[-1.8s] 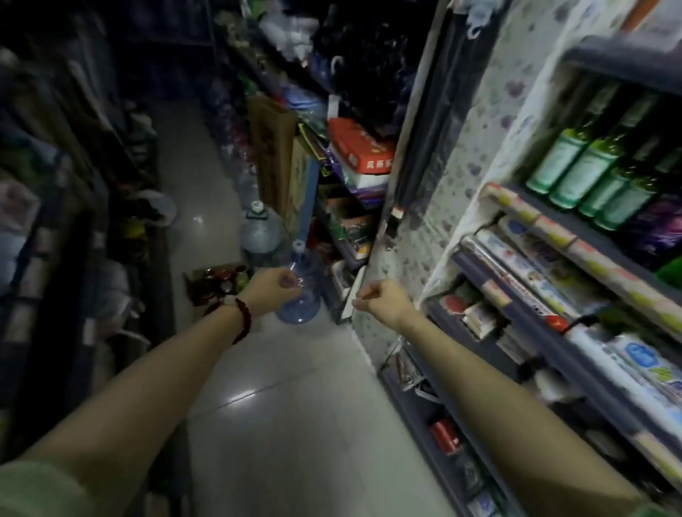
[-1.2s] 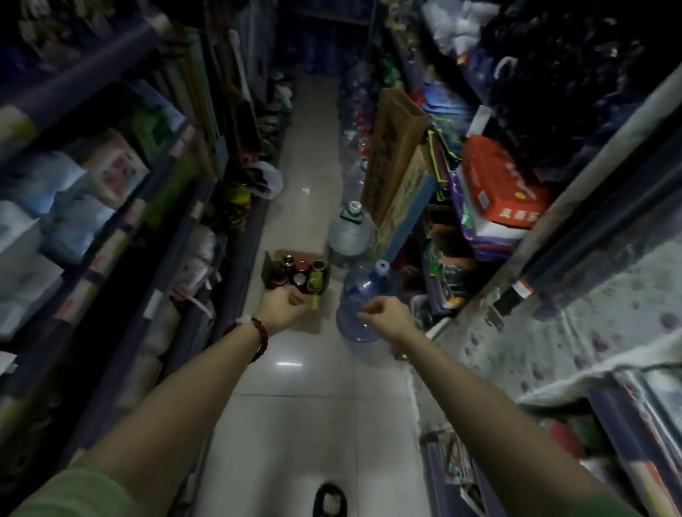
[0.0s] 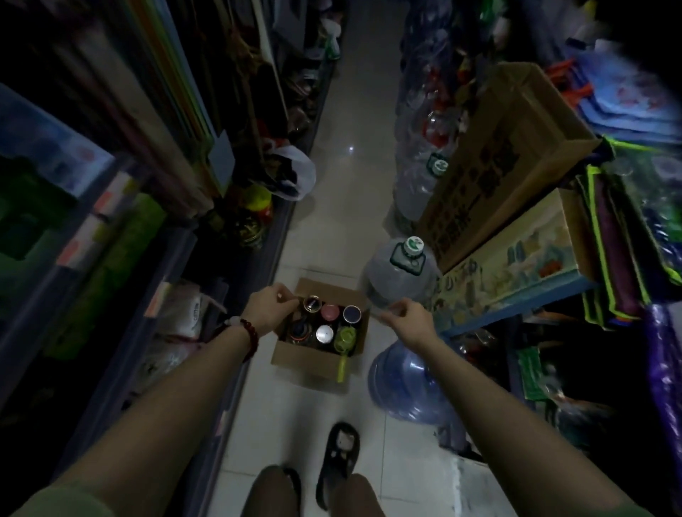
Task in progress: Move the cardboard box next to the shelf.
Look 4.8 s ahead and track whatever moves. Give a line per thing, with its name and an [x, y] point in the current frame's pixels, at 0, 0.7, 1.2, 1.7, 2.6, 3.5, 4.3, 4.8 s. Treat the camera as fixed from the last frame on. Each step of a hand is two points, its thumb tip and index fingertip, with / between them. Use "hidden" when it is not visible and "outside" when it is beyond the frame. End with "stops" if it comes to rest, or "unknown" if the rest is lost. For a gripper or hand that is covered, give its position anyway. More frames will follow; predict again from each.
open cardboard box: [321, 330] [321, 330] [320, 330] [320, 330] [352, 298] [395, 368] outside outside
transparent water bottle with black and orange lid: [299, 332] [299, 332] [299, 332] [300, 331] [316, 295] [365, 332] outside outside
green thermos with strap: [345, 339] [345, 339] [345, 339] [344, 337] [393, 306] [420, 432] outside outside
gold thermos: [312, 306] [312, 306] [312, 306] [314, 306] [341, 253] [428, 323] outside outside
black thermos: [352, 316] [352, 316] [352, 316] [350, 317] [406, 273] [472, 421] outside outside
left hand: [297, 300]/[292, 302] [287, 311]/[283, 309] [289, 310]/[276, 300] [284, 306]/[287, 309] [292, 250]/[293, 259] [387, 273]/[369, 286] outside outside
right hand: [376, 312]/[387, 313] [356, 322]/[366, 323] [357, 319]/[369, 322] [363, 322]/[360, 333] [431, 283]/[428, 303] [486, 462]/[460, 469] outside outside

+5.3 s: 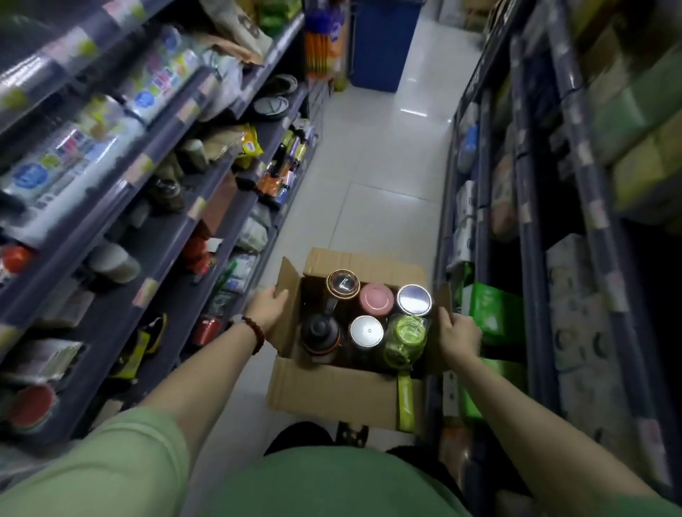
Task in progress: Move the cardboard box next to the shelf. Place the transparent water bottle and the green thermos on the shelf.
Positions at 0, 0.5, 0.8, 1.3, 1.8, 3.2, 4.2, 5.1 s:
open cardboard box: [357, 336] [370, 242] [373, 197] [358, 170] [303, 187] [303, 370] [301, 457] [300, 463]
transparent water bottle with black and orange lid: [321, 336] [340, 233] [346, 188] [347, 169] [300, 187] [339, 356] [326, 450] [322, 444]
green thermos with strap: [405, 339] [410, 237] [409, 185] [388, 138] [321, 150] [265, 337] [277, 441] [281, 438]
gold thermos: [342, 287] [361, 188] [361, 141] [339, 123] [274, 148] [305, 397] [308, 484] [309, 483]
black thermos: [413, 301] [419, 206] [415, 156] [376, 117] [300, 135] [236, 376] [259, 472] [262, 474]
left hand: [287, 288]/[285, 299] [317, 188]/[316, 199] [322, 147]/[321, 161] [310, 151]/[316, 159] [258, 188]/[270, 200] [362, 405]/[362, 402] [344, 487]/[343, 488] [309, 460]/[309, 481]
right hand: [442, 310]/[437, 328] [443, 208]/[437, 225] [438, 153]/[435, 169] [396, 101]/[401, 117] [317, 109]/[325, 124] [218, 349]/[229, 340] [247, 457]/[255, 442] [271, 456]/[260, 465]

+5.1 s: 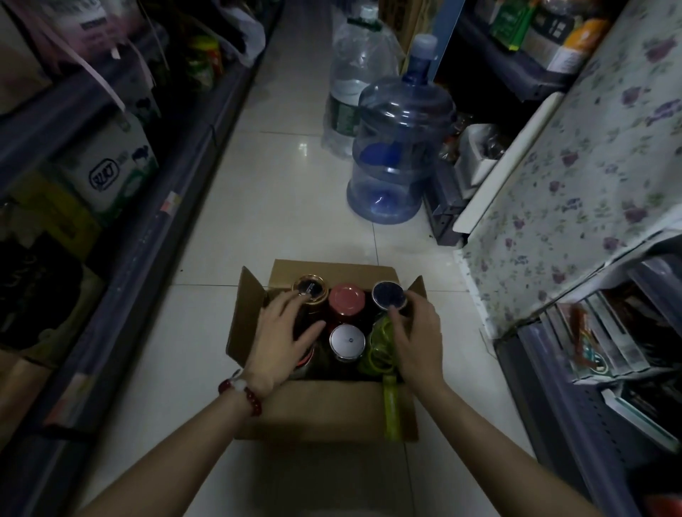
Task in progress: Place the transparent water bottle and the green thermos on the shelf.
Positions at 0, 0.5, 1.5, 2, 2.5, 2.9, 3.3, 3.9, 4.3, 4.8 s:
transparent water bottle with black and orange lid: [299, 358] [294, 351] [359, 185] hidden hidden hidden hidden hidden hidden hidden
green thermos with strap: [384, 346] [388, 339] [503, 179] hidden hidden hidden hidden hidden hidden hidden
left hand: [319, 321]/[310, 295] [317, 341]/[293, 309] [389, 142]/[364, 126] unknown
right hand: [392, 309]/[401, 295] [360, 327]/[398, 305] [475, 154]/[516, 131] unknown

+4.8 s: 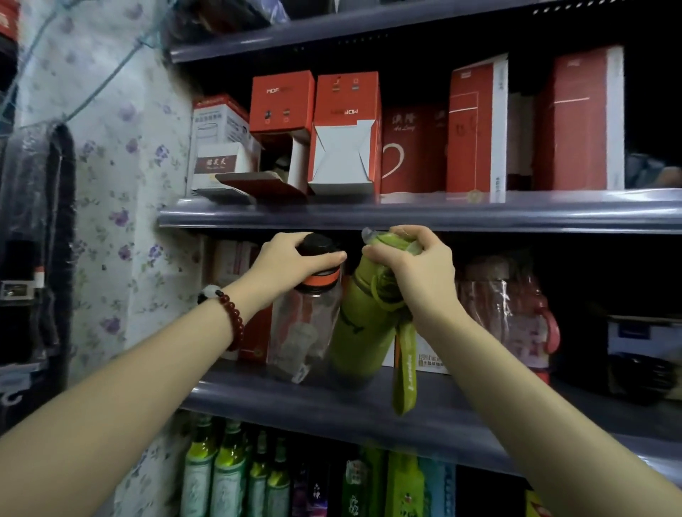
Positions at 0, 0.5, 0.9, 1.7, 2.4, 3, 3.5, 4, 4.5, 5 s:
transparent water bottle with black and orange lid: [305, 314] [310, 314] [300, 315] [304, 315] [261, 313] stops
green thermos with strap: [372, 312] [372, 312] [351, 311] [345, 316] [304, 309] [295, 326] stops
left hand: [348, 254]/[339, 248] [354, 249]/[344, 245] [334, 256]/[326, 243] [314, 350]/[289, 307] [271, 348]/[251, 308] [247, 367]/[229, 354] [149, 470]/[150, 441] outside unknown
right hand: [363, 246]/[384, 229] [381, 239]/[394, 239] [338, 275]/[366, 241] [328, 327]/[371, 289] [282, 327]/[327, 299] [295, 371]/[325, 363] [221, 449]/[230, 436] outside unknown

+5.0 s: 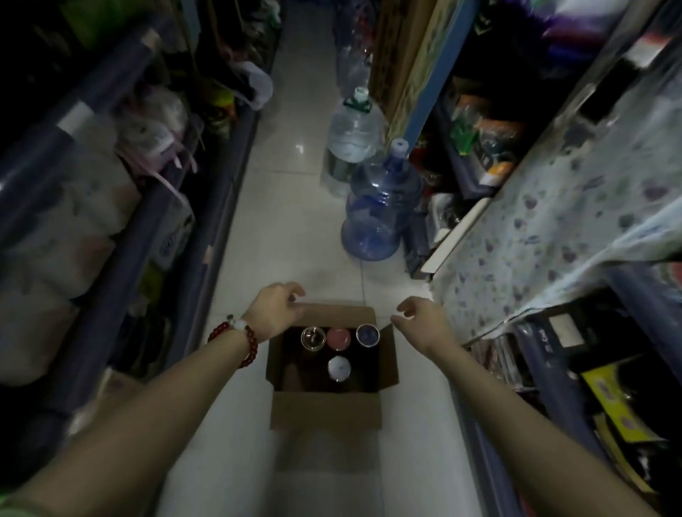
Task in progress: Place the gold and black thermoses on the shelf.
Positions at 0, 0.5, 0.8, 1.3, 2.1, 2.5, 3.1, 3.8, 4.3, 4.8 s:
gold thermos: [312, 340] [312, 340] [312, 340] [308, 341] [313, 341] [327, 319] outside hidden hidden hidden
black thermos: [367, 338] [367, 338] [367, 338] [364, 337] [376, 340] [412, 323] outside hidden hidden hidden
left hand: [306, 306]/[303, 294] [324, 333]/[320, 320] [324, 331]/[324, 319] [321, 342]/[318, 323] [326, 337]/[314, 311] [351, 306]/[319, 275] outside unknown
right hand: [392, 315]/[399, 309] [363, 339]/[371, 328] [362, 330]/[371, 317] [352, 331]/[372, 318] [365, 332]/[389, 314] [405, 302]/[441, 276] outside unknown

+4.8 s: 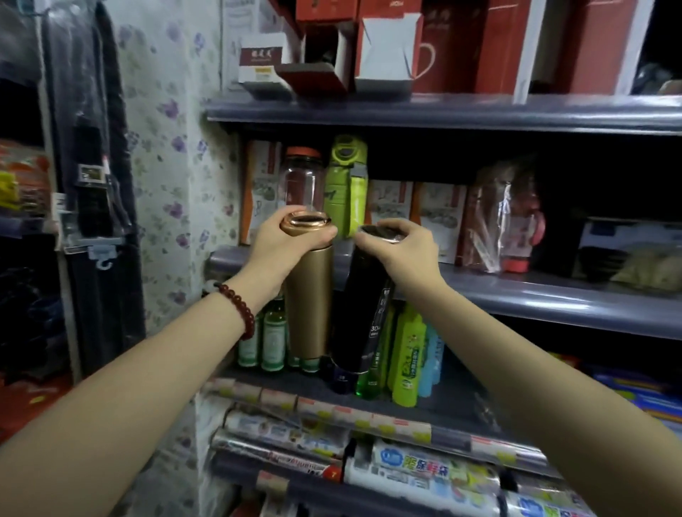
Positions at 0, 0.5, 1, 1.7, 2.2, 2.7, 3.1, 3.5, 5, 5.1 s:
gold thermos: [308, 286] [377, 206] [440, 196] [445, 210] [420, 212] [410, 211] [398, 211] [395, 210] hidden hidden
black thermos: [364, 298] [438, 230] [497, 205] [488, 217] [460, 217] [454, 216] [438, 214] [441, 211] hidden hidden
left hand: [334, 232]/[317, 213] [414, 148]/[378, 121] [488, 168]/[455, 123] [488, 166]/[461, 147] [443, 211]/[404, 177] [425, 237]/[386, 190] [413, 243]/[370, 204] [395, 268]/[374, 235] outside outside
right hand: [354, 234]/[373, 225] [440, 159]/[459, 147] [515, 142]/[539, 130] [497, 151]/[506, 156] [446, 203]/[462, 193] [437, 220]/[453, 211] [418, 225]/[436, 219] [425, 262]/[451, 255] outside outside

